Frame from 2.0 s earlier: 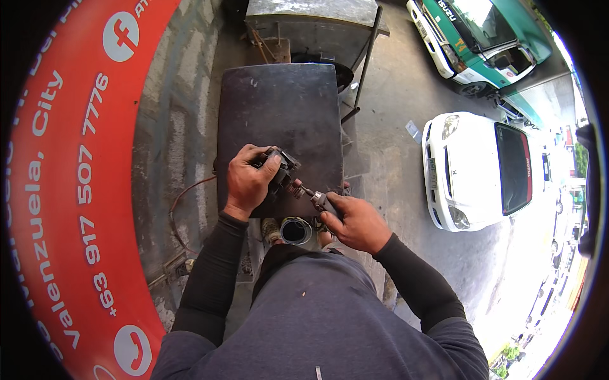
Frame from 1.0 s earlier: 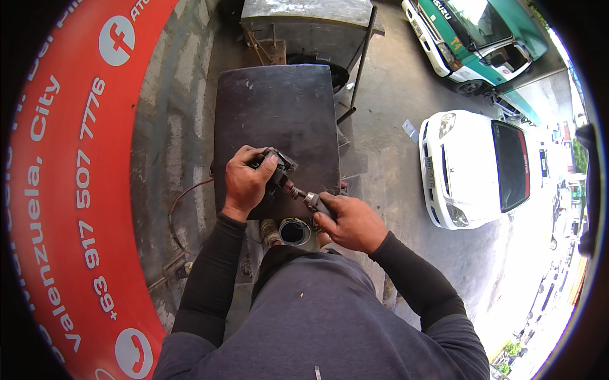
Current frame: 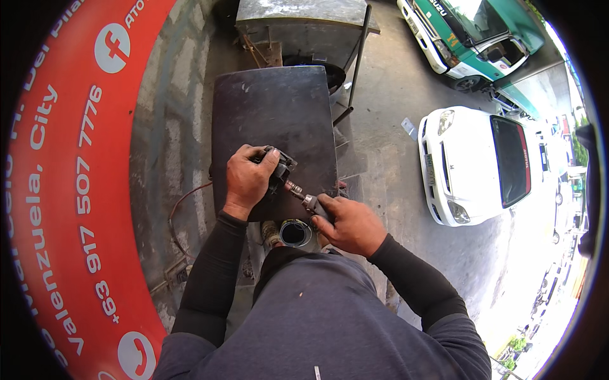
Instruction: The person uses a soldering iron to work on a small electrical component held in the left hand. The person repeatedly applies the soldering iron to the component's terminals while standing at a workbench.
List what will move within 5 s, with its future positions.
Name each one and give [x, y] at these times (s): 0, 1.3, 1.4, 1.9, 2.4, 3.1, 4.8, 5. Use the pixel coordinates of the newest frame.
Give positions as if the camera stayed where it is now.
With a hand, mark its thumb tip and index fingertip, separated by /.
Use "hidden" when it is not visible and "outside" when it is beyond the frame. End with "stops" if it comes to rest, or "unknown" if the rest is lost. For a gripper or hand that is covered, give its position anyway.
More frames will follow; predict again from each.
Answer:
dark metal alternator rotor with copper slip rings: [275, 170] [277, 168] [276, 169] [276, 169] [275, 170] [272, 172] [267, 180] [269, 177]
left hand: [275, 150]/[268, 150] [278, 148]/[271, 152] [277, 148]/[270, 151] [276, 149]/[268, 151] [274, 149]/[267, 151] [271, 152]/[266, 152] [262, 169]/[262, 161] [262, 166]/[262, 159]

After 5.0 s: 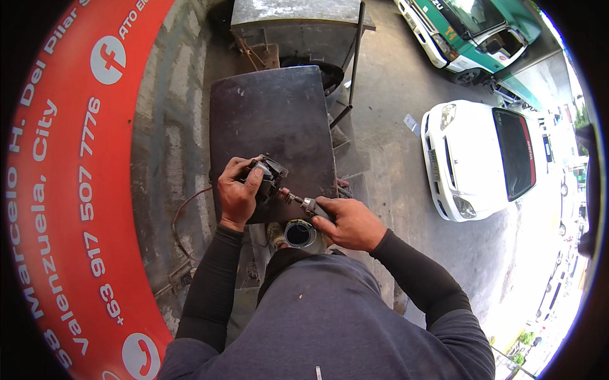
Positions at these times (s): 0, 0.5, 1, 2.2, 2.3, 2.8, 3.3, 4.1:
dark metal alternator rotor with copper slip rings: [266, 179] [266, 177] [246, 172] [272, 172] stops
grey rotary tool with reddish tip: [315, 208] [309, 210] [292, 206] [318, 206] [316, 204] [320, 200] [316, 200] [314, 202]
left hand: [259, 168]/[259, 161] [259, 164]/[258, 158] [235, 159]/[242, 161] [267, 158]/[263, 153] [270, 155]/[264, 151] [272, 151]/[266, 148] stops
right hand: [314, 218]/[319, 209] [310, 218]/[314, 205] [296, 218]/[298, 204] [317, 216]/[320, 205] [315, 214]/[320, 207] [317, 211]/[321, 203] [315, 211]/[320, 203] [313, 214]/[320, 203]

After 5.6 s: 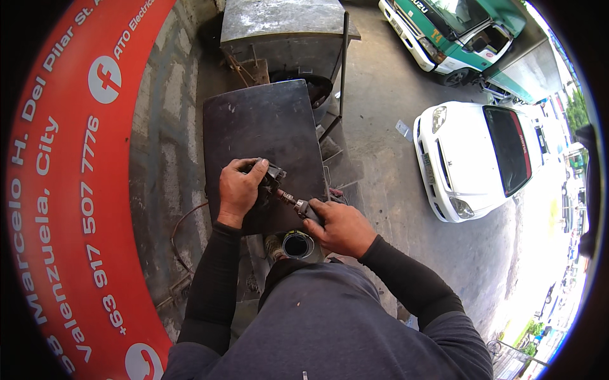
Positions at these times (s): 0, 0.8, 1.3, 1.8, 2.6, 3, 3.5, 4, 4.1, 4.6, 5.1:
left hand: [264, 160]/[257, 160] [263, 162]/[256, 162] [261, 165]/[255, 163] [260, 165]/[255, 164] [258, 168]/[254, 165] [253, 181]/[250, 173] stops

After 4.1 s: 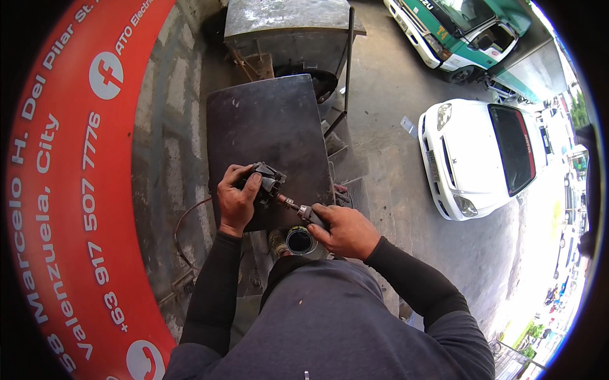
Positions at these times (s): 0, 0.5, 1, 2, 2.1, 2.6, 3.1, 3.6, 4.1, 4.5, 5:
grey rotary tool with reddish tip: [310, 216] [312, 211] [309, 212] [308, 214] [309, 212] [311, 210] [328, 199] [320, 215] [307, 218] [306, 221] [306, 225]
left hand: [257, 174]/[255, 168] [255, 179]/[253, 170] [257, 176]/[254, 169] [259, 172]/[256, 166] [258, 172]/[256, 167] [257, 173]/[255, 167] [262, 144]/[254, 153] [256, 168]/[252, 164] [257, 177]/[253, 171] stops
right hand: [310, 227]/[314, 213] [310, 223]/[313, 213] [309, 224]/[313, 212] [308, 226]/[314, 210] [309, 225]/[314, 210] [311, 219]/[313, 206] [328, 209]/[329, 198] [318, 223]/[320, 213] [302, 225]/[313, 224] [301, 228]/[311, 227] [301, 231]/[311, 228]

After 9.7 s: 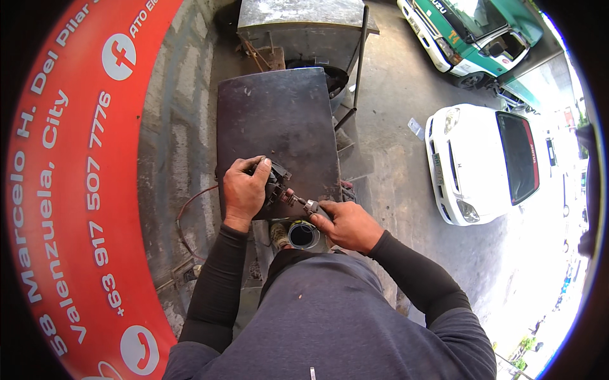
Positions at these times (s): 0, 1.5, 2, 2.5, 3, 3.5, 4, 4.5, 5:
dark metal alternator rotor with copper slip rings: [270, 181] [266, 189] [266, 184] [267, 183] [266, 183] [266, 184] [259, 194] stops
grey rotary tool with reddish tip: [317, 211] [312, 216] [310, 215] [308, 220] [310, 211] [309, 215] stops
left hand: [265, 159]/[261, 157] [260, 170]/[259, 164] [261, 165]/[258, 161] [261, 164]/[258, 160] [260, 164]/[258, 160] [260, 165]/[257, 161] [248, 184]/[250, 170] stops
right hand: [312, 215]/[319, 215] [306, 226]/[317, 222] [305, 225]/[315, 219] [305, 227]/[315, 221] [306, 217]/[316, 214] [305, 220]/[313, 215] [305, 224]/[314, 220] stops

